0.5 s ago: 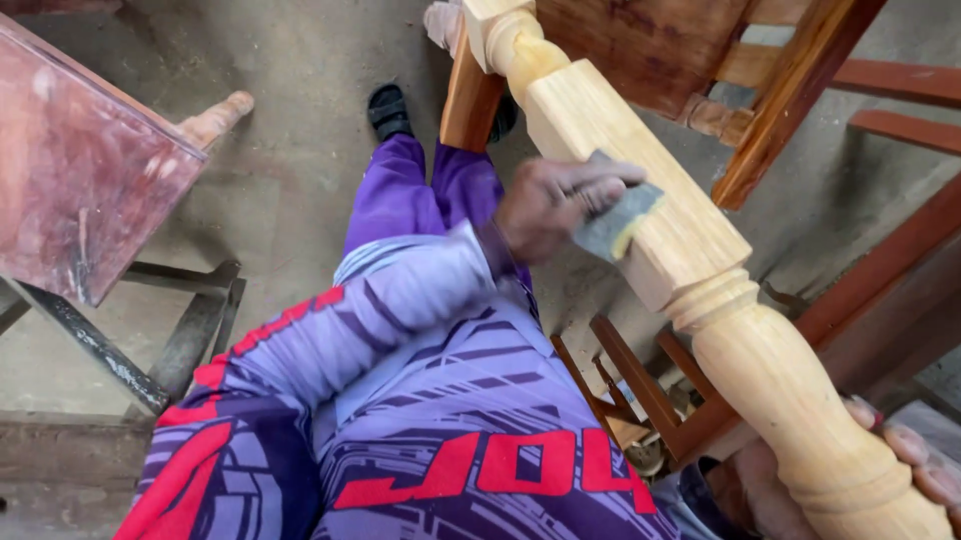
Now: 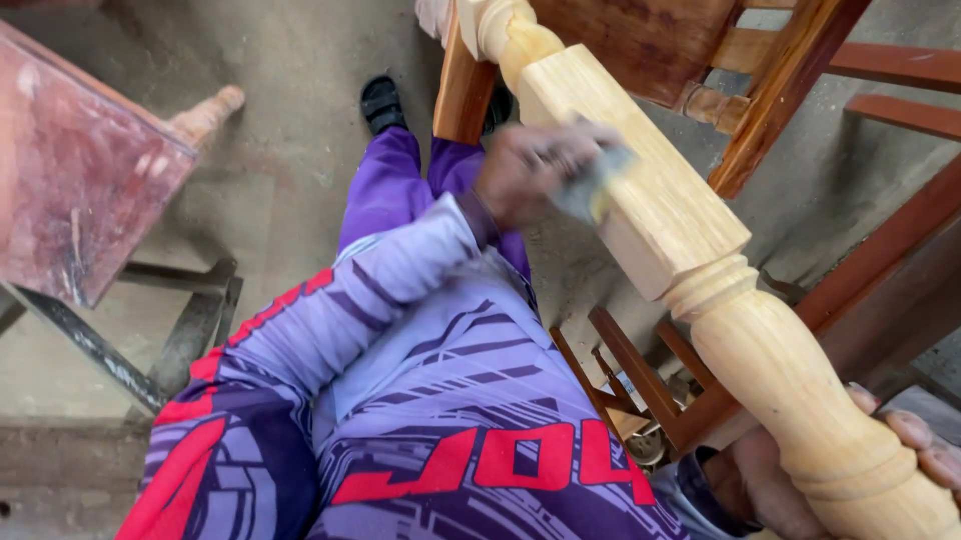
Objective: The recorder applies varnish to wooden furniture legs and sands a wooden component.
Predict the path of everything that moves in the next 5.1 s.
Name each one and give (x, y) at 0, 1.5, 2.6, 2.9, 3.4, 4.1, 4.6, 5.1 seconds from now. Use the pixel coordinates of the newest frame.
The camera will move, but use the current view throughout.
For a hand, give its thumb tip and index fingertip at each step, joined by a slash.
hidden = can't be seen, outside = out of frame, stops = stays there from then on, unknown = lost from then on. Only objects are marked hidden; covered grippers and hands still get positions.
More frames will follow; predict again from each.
pale turned wooden furniture leg: (688, 255) (657, 233) (675, 240) (672, 236) (679, 245) (678, 255) (666, 245) (668, 243)
folded gray sandpaper: (595, 177) (616, 221) (643, 206) (553, 99) (579, 129) (531, 95) (555, 139) (624, 234)
left hand: (575, 143)/(592, 148) (599, 190)/(610, 170) (625, 191)/(638, 153) (575, 116)/(586, 83) (594, 152)/(603, 124) (537, 80)/(551, 67) (569, 159)/(571, 152) (616, 218)/(636, 187)
right hand: outside (797, 539)/(891, 510) (885, 501)/(923, 442) (890, 501)/(929, 444) (888, 498)/(929, 450) (867, 495)/(923, 450) (852, 490)/(910, 442) (829, 496)/(893, 457)

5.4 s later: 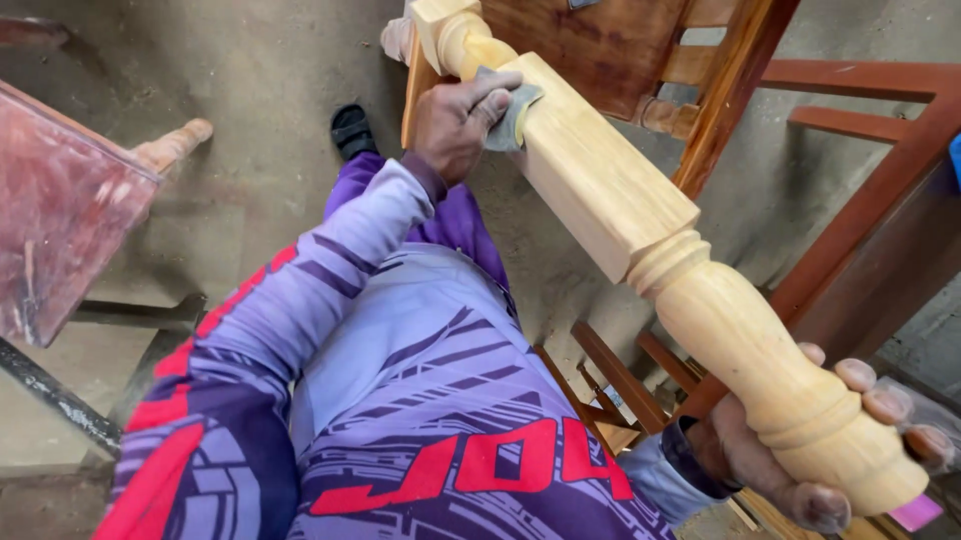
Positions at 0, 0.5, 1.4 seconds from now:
folded gray sandpaper: (509, 112) (561, 150) (578, 188)
left hand: (520, 117)/(540, 107) (558, 124)/(581, 124) (550, 142)/(565, 139)
right hand: (838, 493)/(922, 448) (843, 452)/(867, 436) (828, 504)/(928, 470)

